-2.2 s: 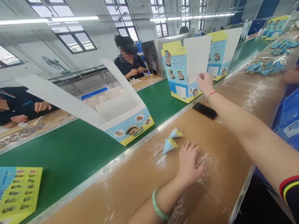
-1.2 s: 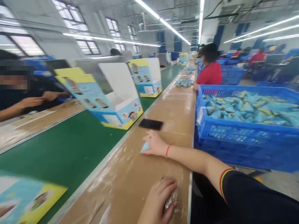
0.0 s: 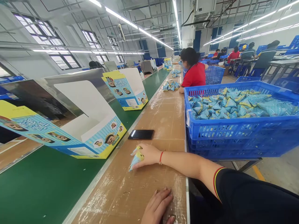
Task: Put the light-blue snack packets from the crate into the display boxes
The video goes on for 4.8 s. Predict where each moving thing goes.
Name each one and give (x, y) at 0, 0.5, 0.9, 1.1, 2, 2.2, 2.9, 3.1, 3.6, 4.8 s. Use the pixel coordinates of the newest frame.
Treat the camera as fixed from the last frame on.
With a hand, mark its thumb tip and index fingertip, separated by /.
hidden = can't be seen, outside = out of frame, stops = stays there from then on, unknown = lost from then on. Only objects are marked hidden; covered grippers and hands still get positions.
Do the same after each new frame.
blue and yellow display box: (82, 124) (82, 124) (82, 124) (82, 124) (82, 124) (52, 150) (50, 177) (33, 181) outside outside
left hand: (173, 218)/(172, 197) (172, 219)/(173, 197) (173, 219)/(175, 198) (173, 220)/(175, 199) (129, 188)/(125, 179) (90, 168)/(67, 163) (105, 195)/(97, 184) (103, 194)/(92, 185) (84, 203)/(77, 195) (112, 196)/(110, 188)
right hand: (132, 172)/(131, 156) (130, 168)/(141, 157) (131, 167)/(139, 154) (132, 165)/(140, 155) (133, 171)/(136, 159) (132, 171)/(136, 159) (134, 169)/(137, 159) (135, 169)/(137, 158) (134, 169)/(137, 158) (135, 172)/(134, 158)

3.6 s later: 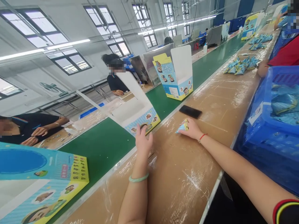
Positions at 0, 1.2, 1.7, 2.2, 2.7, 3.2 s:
light-blue pyramid snack packet: (182, 127) (181, 128) (180, 124) (185, 117) (206, 105) (179, 93)
blue and yellow display box: (132, 111) (128, 122) stops
blue and yellow display box: (175, 74) (175, 74) (175, 74) (180, 76) (185, 86) (174, 82)
left hand: (152, 133)/(149, 127) (162, 139)/(162, 134) (177, 106)/(172, 98) (179, 100)/(176, 95) (182, 112)/(180, 106) (179, 112)/(174, 104)
right hand: (178, 132)/(181, 126) (177, 134)/(179, 125) (176, 129)/(179, 120) (180, 122)/(183, 113) (204, 108)/(208, 101) (180, 97)/(182, 88)

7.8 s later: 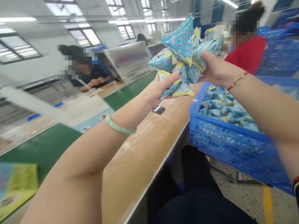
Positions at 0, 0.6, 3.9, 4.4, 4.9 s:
bunch of light-blue snack packets: (184, 60) (96, 169) hidden hidden hidden
bunch of light-blue snack packets: hidden hidden (279, 123) (275, 124) (288, 109)
left hand: (179, 72)/(177, 67) (87, 181)/(90, 164) (269, 131)/(265, 119) (279, 138)/(265, 122) outside/(284, 105)

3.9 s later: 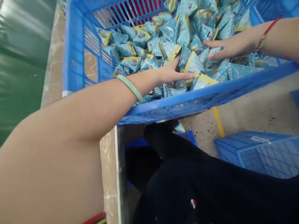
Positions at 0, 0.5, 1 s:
bunch of light-blue snack packets: (195, 59) (193, 62) (195, 34)
left hand: (190, 77)/(186, 58) (198, 80)/(188, 62) (205, 48)/(191, 27)

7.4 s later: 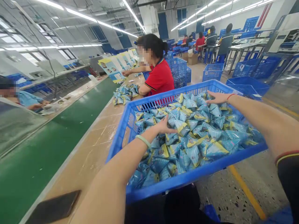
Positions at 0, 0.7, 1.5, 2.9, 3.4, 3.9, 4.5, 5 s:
bunch of light-blue snack packets: (189, 111) (185, 112) (187, 114) outside hidden outside outside outside
left hand: (178, 133)/(168, 115) (181, 123)/(170, 111) (186, 119)/(183, 116) unknown
right hand: (205, 103)/(208, 92) (194, 110)/(190, 103) (188, 114)/(187, 110) unknown

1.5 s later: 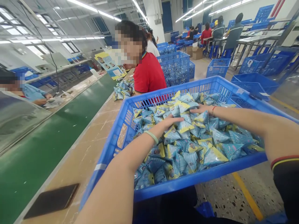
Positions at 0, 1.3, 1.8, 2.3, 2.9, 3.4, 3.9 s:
bunch of light-blue snack packets: (186, 112) outside hidden outside outside stops

